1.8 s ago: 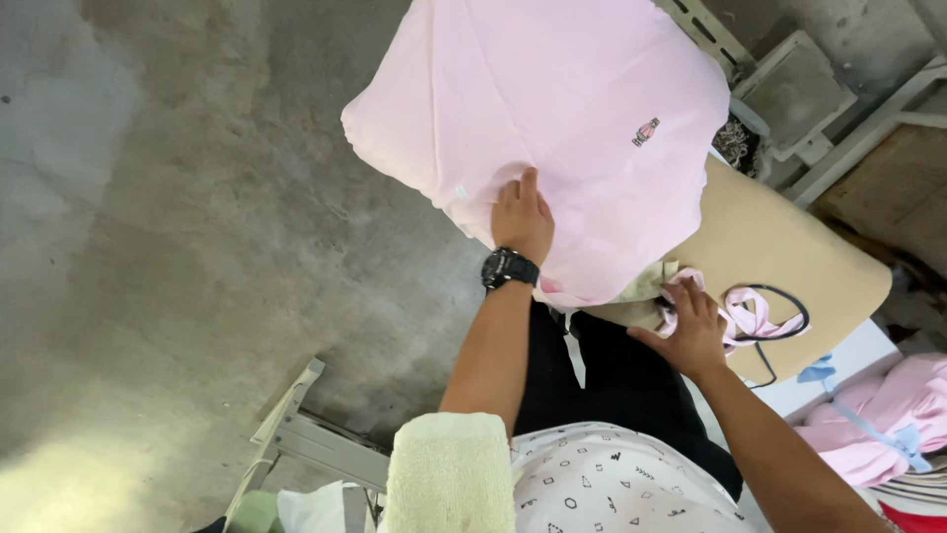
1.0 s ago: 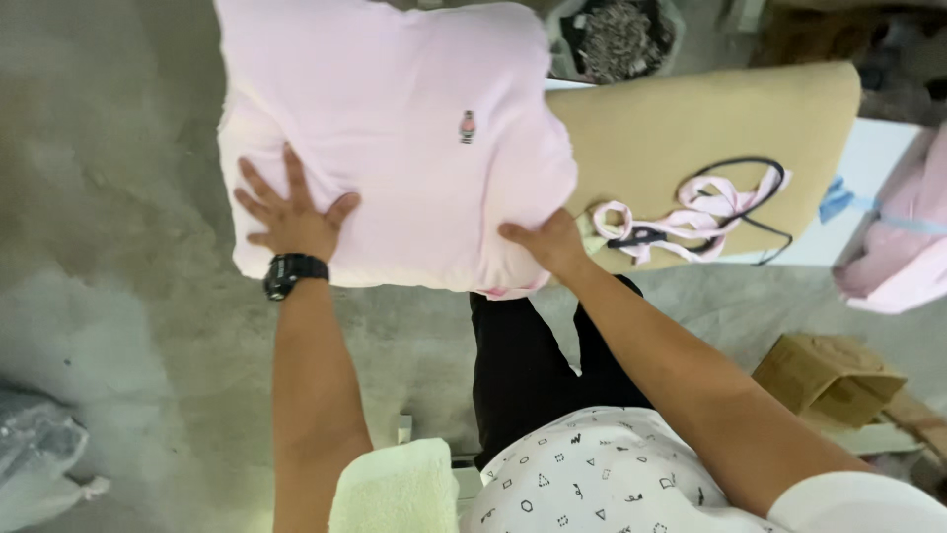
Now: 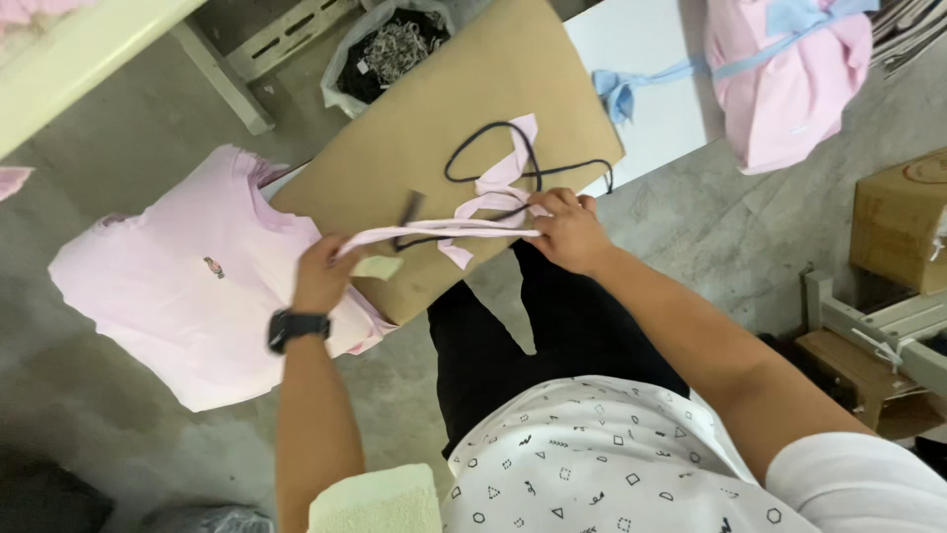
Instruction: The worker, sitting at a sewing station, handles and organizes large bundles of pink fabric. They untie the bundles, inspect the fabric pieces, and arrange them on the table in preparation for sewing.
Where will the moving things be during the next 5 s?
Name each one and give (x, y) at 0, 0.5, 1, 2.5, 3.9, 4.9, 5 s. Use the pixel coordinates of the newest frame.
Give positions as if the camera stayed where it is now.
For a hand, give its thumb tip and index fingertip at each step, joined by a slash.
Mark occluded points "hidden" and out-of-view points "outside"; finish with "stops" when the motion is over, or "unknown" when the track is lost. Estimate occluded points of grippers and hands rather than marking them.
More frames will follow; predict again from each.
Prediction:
pink fabric strip with yellow tag: (444, 228) (389, 294) (305, 319) (600, 352) (353, 266) (528, 230) (534, 239)
black cord: (503, 163) (503, 163) (503, 163) (665, 347) hidden hidden hidden
left hand: (374, 254)/(363, 253) (162, 424)/(150, 429) (155, 416)/(155, 420) (693, 377)/(678, 361) (407, 254)/(399, 220) (388, 291)/(390, 284) (332, 303)/(343, 296)
right hand: (532, 245)/(540, 239) (579, 191)/(571, 196) (479, 275)/(467, 229) (690, 368)/(729, 335) (504, 293)/(509, 268) (793, 141)/(773, 172) (826, 132)/(790, 170)

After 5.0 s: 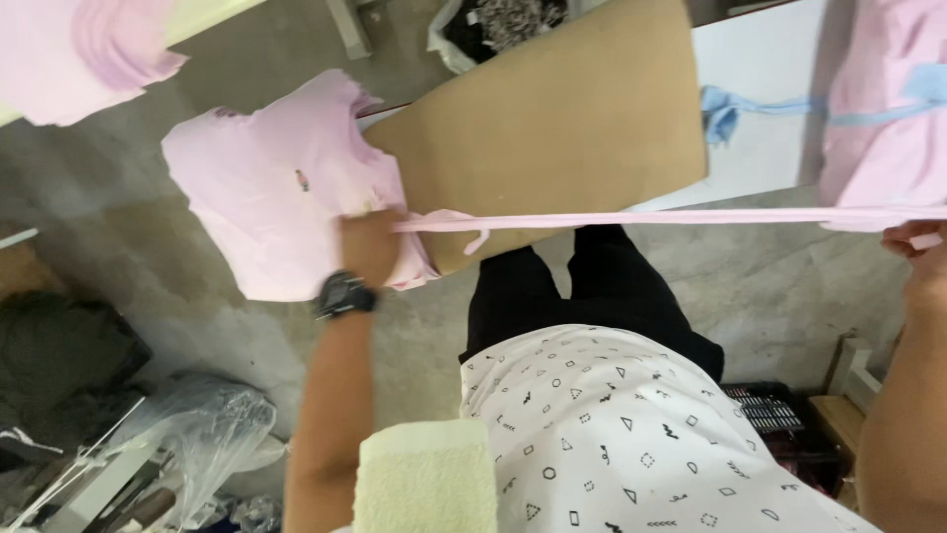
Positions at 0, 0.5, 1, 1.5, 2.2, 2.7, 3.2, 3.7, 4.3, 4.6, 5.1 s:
pink fabric strip with yellow tag: (621, 219) (523, 213) (464, 250) (512, 186) (628, 190) (765, 243) (722, 233) (743, 240) (706, 227) (657, 212) (657, 198)
light blue fabric strip: (732, 110) (732, 110) (732, 110) (732, 110) (748, 122) (876, 145) (867, 123) (846, 136) (818, 136) (803, 129) (811, 130)
left hand: (406, 229)/(415, 225) (183, 313)/(178, 297) (117, 330)/(106, 314) (677, 287)/(676, 224) (722, 210)/(723, 215) (824, 204)/(819, 220) (802, 170)/(797, 188) (782, 210)/(795, 204) (766, 207)/(778, 204) (750, 189)/(730, 203) (745, 219)/(762, 192)

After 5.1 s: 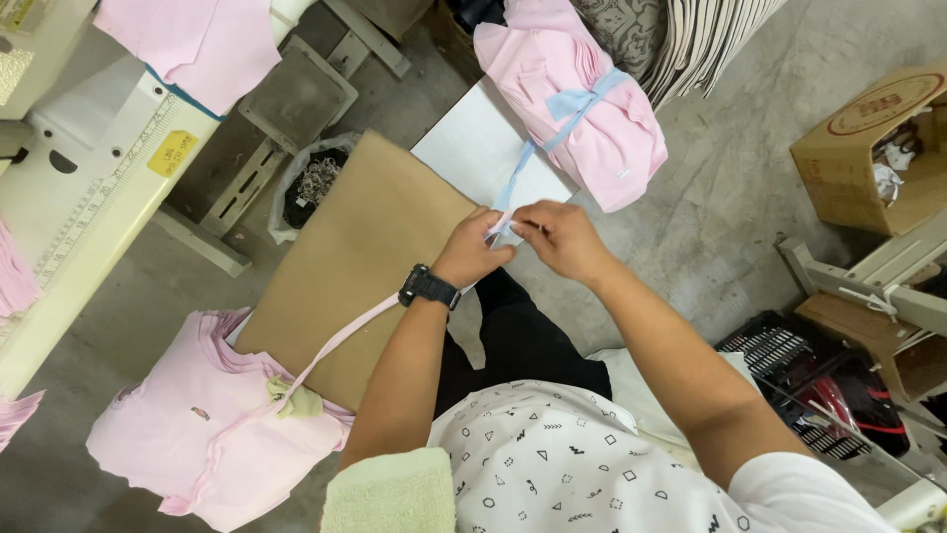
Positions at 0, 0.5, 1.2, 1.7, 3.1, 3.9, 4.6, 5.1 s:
light blue fabric strip: (513, 178) (516, 168) (526, 167) (525, 168) (517, 174) (519, 169) (509, 167) (492, 177)
left hand: (516, 258)/(517, 232) (509, 230)/(519, 228) (518, 221)/(519, 204) (504, 210)/(501, 199) (494, 200)/(491, 217) (486, 181)/(498, 219) (508, 200)/(491, 226) (456, 202)/(466, 228)
right hand: (518, 234)/(510, 230) (511, 226)/(510, 222) (525, 217)/(525, 221) (508, 224)/(508, 220) (514, 239)/(519, 247) (529, 215)/(536, 224) (500, 240)/(503, 240) (510, 265)/(513, 273)

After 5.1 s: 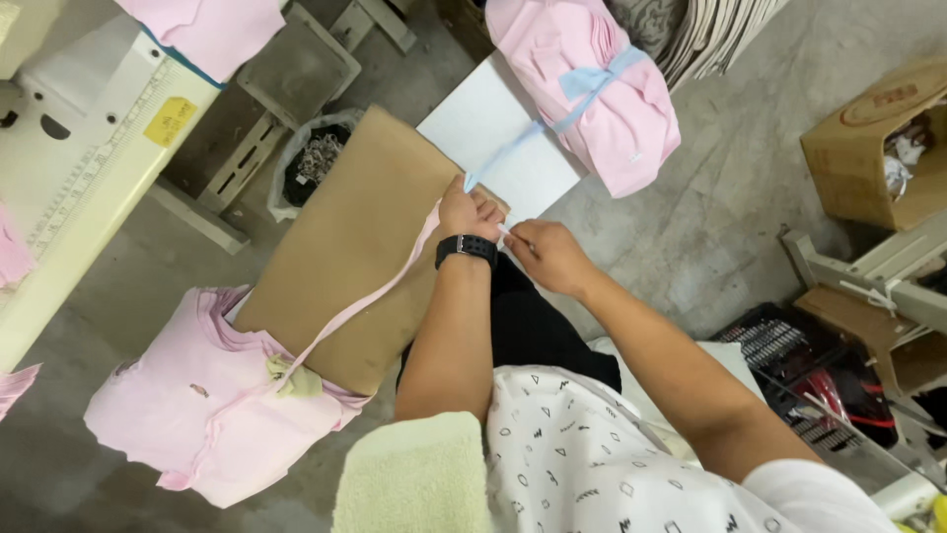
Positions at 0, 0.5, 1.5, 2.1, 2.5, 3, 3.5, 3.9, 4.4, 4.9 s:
pink fabric strip with yellow tag: (343, 315) (339, 319) (341, 312) (213, 376) (277, 331) (302, 296) (407, 203) (407, 203) (407, 203) (367, 271)
light blue fabric strip: (499, 155) (496, 175) (488, 195) (397, 197) (397, 197) (397, 197) (484, 141) (493, 137) (715, 2) (558, 100)
tan seat cushion: (358, 244) (358, 244) (358, 244) (357, 261) (373, 254) (384, 242) stops
left hand: (459, 182)/(469, 209) (461, 218)/(476, 233) (447, 275)/(454, 295) (199, 449)/(215, 457) (332, 387)/(331, 372) (356, 363)/(335, 333) (280, 323)/(285, 309) (564, 133)/(514, 127) (430, 195)/(408, 187) (358, 347)/(337, 327)
right hand: (513, 248)/(515, 257) (527, 281)/(526, 306) (466, 223)/(456, 246) (446, 233)/(473, 183) (485, 233)/(515, 220) (521, 208)/(543, 200) (630, 41)/(654, 69) (626, 49)/(619, 53) outside/(861, 15) (622, 110)/(637, 88)

